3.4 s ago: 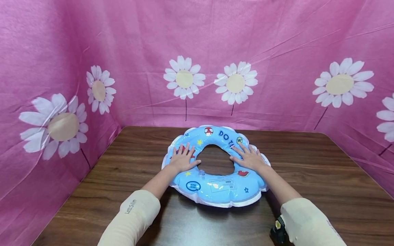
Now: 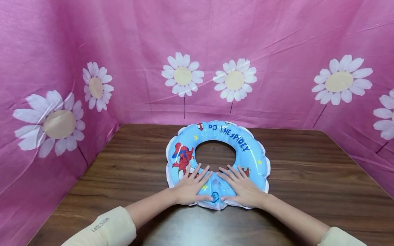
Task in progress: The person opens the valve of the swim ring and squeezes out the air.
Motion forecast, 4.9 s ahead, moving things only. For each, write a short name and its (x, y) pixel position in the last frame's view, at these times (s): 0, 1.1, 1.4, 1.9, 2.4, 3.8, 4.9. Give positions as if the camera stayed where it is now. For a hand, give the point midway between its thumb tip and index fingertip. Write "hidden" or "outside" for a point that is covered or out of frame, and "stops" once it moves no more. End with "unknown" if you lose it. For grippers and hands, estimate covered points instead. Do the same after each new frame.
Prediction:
left hand: (217, 187) (206, 166) (201, 141) (200, 144) (201, 145) unknown
right hand: (223, 187) (242, 164) (243, 142) (241, 143) (239, 146) unknown

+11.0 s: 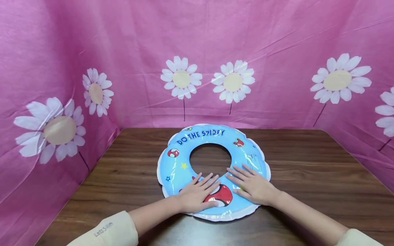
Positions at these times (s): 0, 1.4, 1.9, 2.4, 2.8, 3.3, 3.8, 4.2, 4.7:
left hand: (225, 194) (227, 190) (220, 198) (226, 196) (231, 189) (225, 200) unknown
right hand: (234, 185) (223, 181) (227, 181) (233, 175) (227, 177) unknown

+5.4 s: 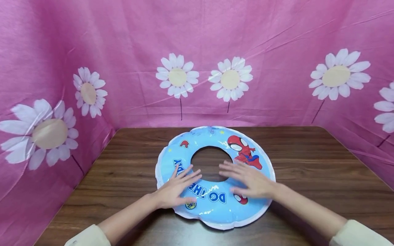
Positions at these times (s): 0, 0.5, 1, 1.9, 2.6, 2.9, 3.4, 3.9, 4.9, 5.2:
right hand: (229, 185) (221, 215) (233, 156) unknown

